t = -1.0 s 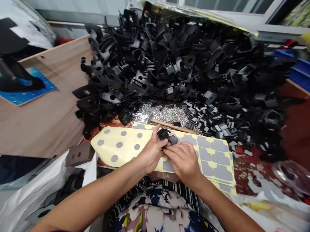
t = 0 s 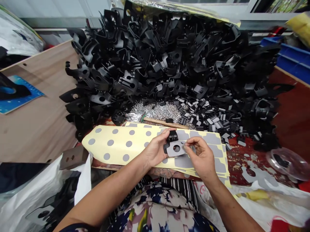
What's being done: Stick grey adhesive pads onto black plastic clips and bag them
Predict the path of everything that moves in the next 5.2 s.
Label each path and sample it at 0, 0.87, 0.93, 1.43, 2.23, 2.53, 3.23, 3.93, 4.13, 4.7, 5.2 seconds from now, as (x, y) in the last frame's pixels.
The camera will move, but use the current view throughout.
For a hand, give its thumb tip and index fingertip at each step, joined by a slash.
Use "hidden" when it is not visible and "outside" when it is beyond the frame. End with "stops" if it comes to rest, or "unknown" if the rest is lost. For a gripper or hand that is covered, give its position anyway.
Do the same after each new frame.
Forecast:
black plastic clip: (172, 141) (170, 140) (170, 140) (136, 154) hidden hidden hidden hidden hidden hidden hidden
black plastic clip: hidden hidden hidden hidden hidden (157, 134) (157, 139) (159, 138) (159, 138) (140, 149) (74, 189)
grey adhesive pad: (175, 150) (171, 149) (171, 150) (142, 161) hidden hidden hidden hidden hidden hidden hidden
grey adhesive pad: (165, 146) (165, 146) (165, 146) (165, 146) (165, 146) (165, 146) (169, 149) (162, 146) (161, 146) (146, 159) (76, 194)
left hand: (171, 131)/(175, 130) (176, 142)/(173, 131) (177, 144)/(172, 132) (139, 150)/(145, 135) (164, 139)/(164, 130) (158, 133)/(155, 124) (157, 131)/(159, 127) (154, 129)/(161, 128) (154, 131)/(160, 128) (142, 152)/(142, 136) (82, 171)/(86, 151)
right hand: (184, 145)/(187, 143) (180, 144)/(181, 143) (179, 145)/(179, 142) (173, 142)/(170, 137) (190, 126)/(183, 125) (179, 148)/(172, 143) (179, 144)/(182, 138) (171, 142)/(171, 139) (170, 142)/(170, 140) (164, 141)/(166, 128) (155, 119)/(149, 118)

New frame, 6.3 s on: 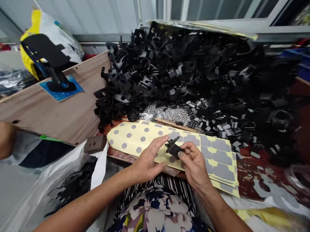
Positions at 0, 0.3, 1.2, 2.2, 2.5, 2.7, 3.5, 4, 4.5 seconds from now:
black plastic clip: (173, 148) (161, 142) (162, 134) (164, 136) (162, 141) hidden hidden hidden hidden
black plastic clip: hidden hidden hidden hidden hidden (202, 123) (204, 139) (204, 146) (202, 145)
grey adhesive pad: (176, 137) (176, 137) (168, 142) (167, 145) (162, 154) hidden hidden hidden hidden
grey adhesive pad: (188, 166) (188, 166) (188, 166) (188, 166) (188, 166) (188, 166) (188, 166) (191, 167) (208, 158)
left hand: (164, 161)/(168, 138) (163, 135)/(163, 131) (159, 127)/(163, 126) (164, 134)/(165, 127) (162, 144)/(160, 132) unknown
right hand: (178, 152)/(181, 150) (186, 143)/(184, 140) (176, 139)/(178, 135) (174, 141)/(172, 138) (174, 145)/(178, 132) (196, 122)/(193, 121) (212, 137)/(210, 132) (204, 174)/(198, 172) (222, 159)/(224, 155)

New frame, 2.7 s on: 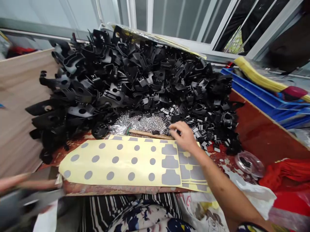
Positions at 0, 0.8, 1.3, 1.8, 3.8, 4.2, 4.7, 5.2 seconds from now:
black plastic clip: (175, 131) (179, 147) (180, 153) (177, 155) hidden hidden hidden hidden
black plastic clip: hidden hidden hidden hidden (171, 122) (173, 146) (175, 144) (173, 151)
grey adhesive pad: (171, 178) (171, 178) (170, 178) (184, 165) hidden hidden hidden hidden
grey adhesive pad: (170, 162) (170, 162) (170, 162) (170, 162) (170, 162) (170, 162) (164, 192) (174, 159)
right hand: (171, 131)/(167, 129) (186, 144)/(183, 139) (182, 182)/(177, 182) (195, 164)/(196, 160) (173, 120)/(169, 120) (185, 162)/(182, 156) (183, 187)/(179, 183) (182, 155)/(185, 151)

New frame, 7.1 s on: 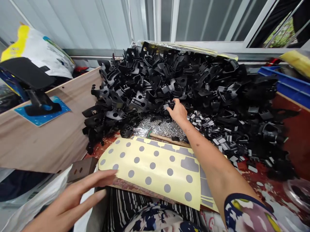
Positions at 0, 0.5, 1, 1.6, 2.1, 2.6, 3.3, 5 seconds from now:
black plastic clip: (170, 106) (196, 176) (187, 190) (183, 182) (173, 164) (173, 163) (172, 164) (23, 212)
grey adhesive pad: (189, 164) (189, 164) (190, 164) (196, 156) (180, 173) (175, 170) (174, 170) hidden
left hand: (104, 190)/(114, 173) (203, 189)/(201, 158) (186, 188)/(201, 182) (188, 185)/(192, 173) (173, 157)/(175, 150) (170, 155)/(175, 150) (171, 158)/(173, 151) (5, 230)/(32, 194)
right hand: (169, 106)/(173, 99) (201, 177)/(192, 161) (199, 170)/(194, 169) (207, 170)/(210, 159) (190, 168)/(192, 167) (184, 165)/(185, 164) (183, 164)/(185, 164) (156, 197)/(151, 181)

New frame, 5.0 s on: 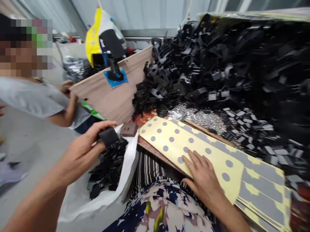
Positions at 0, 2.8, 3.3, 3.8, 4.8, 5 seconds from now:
white woven sack of clips: (104, 174) (104, 174) (103, 168) (103, 167) (109, 176) (110, 160)
left hand: (103, 142)/(113, 129) (143, 207)/(154, 190) (69, 167)/(71, 171) (83, 153)/(85, 150) (114, 184)/(122, 164) (118, 162)/(122, 151)
right hand: (185, 173)/(183, 158) (190, 224)/(186, 211) (119, 181)/(123, 185) (126, 180)/(130, 184) (125, 172)/(128, 178) (127, 167)/(130, 173)

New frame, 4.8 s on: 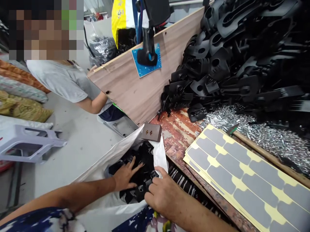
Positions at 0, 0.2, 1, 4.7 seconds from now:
white woven sack of clips: (128, 177) (130, 159) (122, 170) (150, 145)
brown block with two holes: (151, 133) (151, 133) (144, 133) (187, 129)
left hand: (132, 182)/(141, 161) (137, 159)/(141, 148) (133, 151)/(137, 146) unknown
right hand: (149, 190)/(152, 199) (151, 184)/(154, 192) (144, 142)/(144, 126) outside

